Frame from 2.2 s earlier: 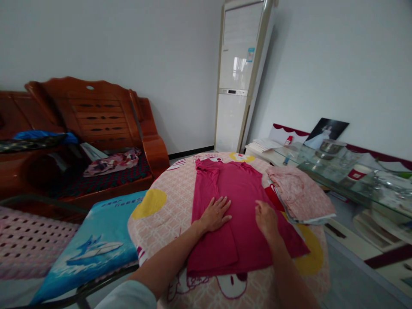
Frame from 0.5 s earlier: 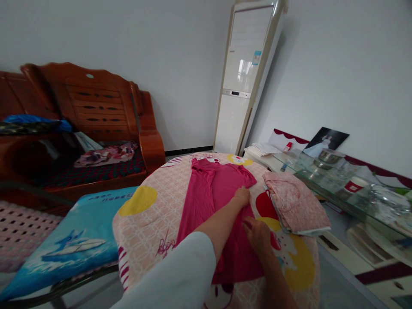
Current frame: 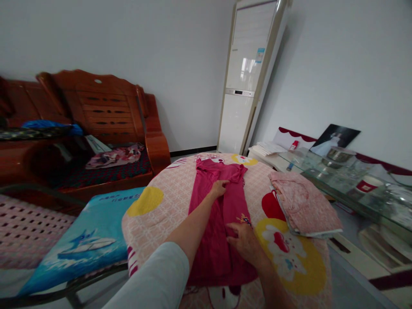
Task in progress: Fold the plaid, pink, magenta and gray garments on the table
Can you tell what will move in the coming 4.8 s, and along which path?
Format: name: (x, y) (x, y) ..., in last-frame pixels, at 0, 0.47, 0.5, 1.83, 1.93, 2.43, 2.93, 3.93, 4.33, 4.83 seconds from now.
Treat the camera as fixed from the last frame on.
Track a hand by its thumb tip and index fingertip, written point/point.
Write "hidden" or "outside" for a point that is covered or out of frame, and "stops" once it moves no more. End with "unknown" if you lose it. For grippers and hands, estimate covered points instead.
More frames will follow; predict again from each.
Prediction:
right hand: (229, 238)/(224, 227) (232, 250)/(223, 244) (231, 252)/(222, 245) (264, 261)/(273, 271) (260, 250)/(269, 261) (245, 215)/(243, 217) (236, 216)/(235, 206) (233, 219)/(232, 208) (228, 231)/(225, 232) (235, 225)/(233, 228)

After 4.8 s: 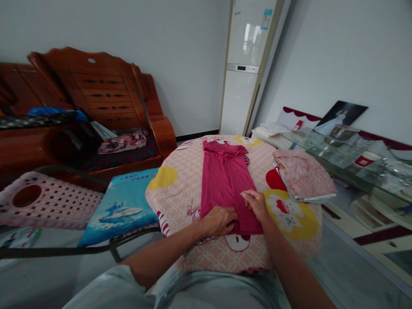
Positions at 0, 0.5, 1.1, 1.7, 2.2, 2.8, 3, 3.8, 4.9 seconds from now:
magenta T-shirt: (228, 183) (228, 184) (229, 185) (229, 186) (230, 185) (229, 185) (230, 185) (227, 177) (225, 164)
left hand: (233, 227)/(234, 224) (236, 222)/(235, 225) (220, 206)/(222, 208) (202, 218)/(195, 221) (219, 208)/(222, 210) (232, 217)/(240, 213) (233, 220)/(240, 214) (211, 205)/(221, 205) (216, 189)/(222, 179)
right hand: (243, 193)/(241, 196) (243, 194)/(241, 197) (243, 195)/(241, 198) (229, 214)/(227, 212) (252, 204)/(248, 204) (238, 238)/(235, 228) (239, 232)/(237, 232) (255, 202)/(245, 198) (244, 184)/(236, 178)

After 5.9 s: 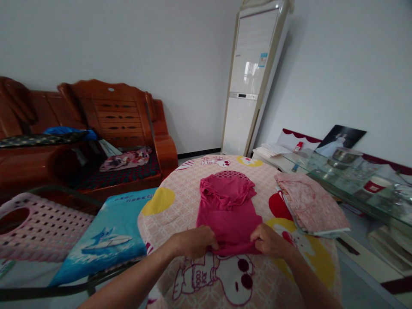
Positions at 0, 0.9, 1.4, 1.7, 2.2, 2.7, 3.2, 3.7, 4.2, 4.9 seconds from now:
left hand: (206, 250)/(215, 262) (208, 179)/(205, 181) (203, 178)/(204, 176) (205, 191)/(209, 188) (207, 186)/(208, 188) (214, 175)/(217, 171) (206, 183)/(209, 183) (201, 187)/(212, 181) (204, 185)/(207, 186) (210, 179)/(215, 178)
right hand: (257, 243)/(254, 250) (229, 195)/(226, 193) (230, 198)/(225, 195) (223, 206)/(221, 204) (226, 205)/(227, 209) (227, 205)/(228, 209) (228, 203)/(228, 206) (229, 205)/(231, 209) (227, 206)/(229, 208) (228, 211)/(224, 213)

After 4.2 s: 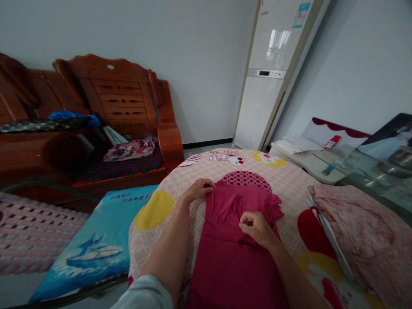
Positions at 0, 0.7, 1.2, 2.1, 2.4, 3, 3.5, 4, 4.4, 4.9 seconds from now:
magenta T-shirt: (238, 240) (239, 241) (239, 242) (239, 243) (238, 244) (242, 247) stops
left hand: (211, 190)/(215, 191) (220, 183)/(225, 183) (239, 200)/(237, 198) (225, 184)/(231, 183) (210, 188)/(212, 187) (231, 201)/(234, 199) (242, 220)/(241, 217) (250, 247)/(256, 239) (240, 203)/(243, 203) (240, 204)/(245, 198)
right hand: (241, 225)/(243, 228) (241, 234)/(236, 235) (237, 236)/(237, 237) (238, 235)/(235, 235) (238, 235)/(235, 234) (250, 237)/(249, 234) (261, 242)/(254, 245) (258, 245)/(253, 247) (254, 230)/(251, 237) (250, 223)/(248, 228)

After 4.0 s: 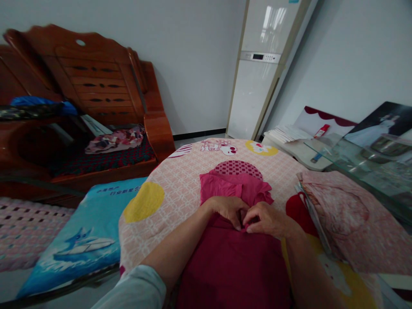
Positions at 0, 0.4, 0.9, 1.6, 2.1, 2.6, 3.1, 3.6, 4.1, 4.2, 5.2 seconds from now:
left hand: (241, 232)/(246, 224) (232, 192)/(235, 191) (232, 192)/(237, 187) (231, 189)/(237, 189) (232, 188)/(239, 189) (237, 196)/(241, 187) (237, 195)/(241, 187) (237, 196)/(240, 186) (242, 202)/(246, 195) (243, 204)/(247, 195) (239, 232)/(240, 227)
right hand: (247, 230)/(243, 231) (244, 216)/(242, 223) (241, 210)/(239, 215) (240, 208)/(238, 207) (241, 208)/(239, 210) (246, 212)/(239, 207) (238, 208)/(236, 212) (240, 214)/(239, 217) (246, 197)/(246, 203) (253, 190)/(253, 197) (248, 230)/(246, 235)

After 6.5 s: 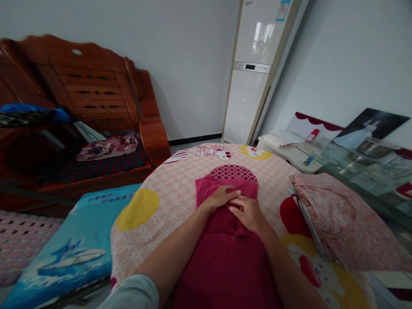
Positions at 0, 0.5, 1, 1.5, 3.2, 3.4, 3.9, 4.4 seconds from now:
magenta T-shirt: (229, 237) (229, 237) (229, 238) (229, 237) (228, 241) (227, 242) (228, 246) (228, 246)
left hand: (239, 192)/(240, 193) (225, 196)/(231, 189) (224, 202)/(219, 199) (224, 198)/(219, 198) (233, 213)/(240, 216) (231, 211)/(239, 216) (222, 215)/(230, 216) (216, 205)/(222, 208)
right hand: (232, 206)/(227, 204) (262, 190)/(260, 184) (262, 188)/(260, 185) (252, 182)/(251, 184) (237, 204)/(239, 189) (237, 204)/(239, 189) (241, 210)/(234, 202) (230, 225)/(231, 206)

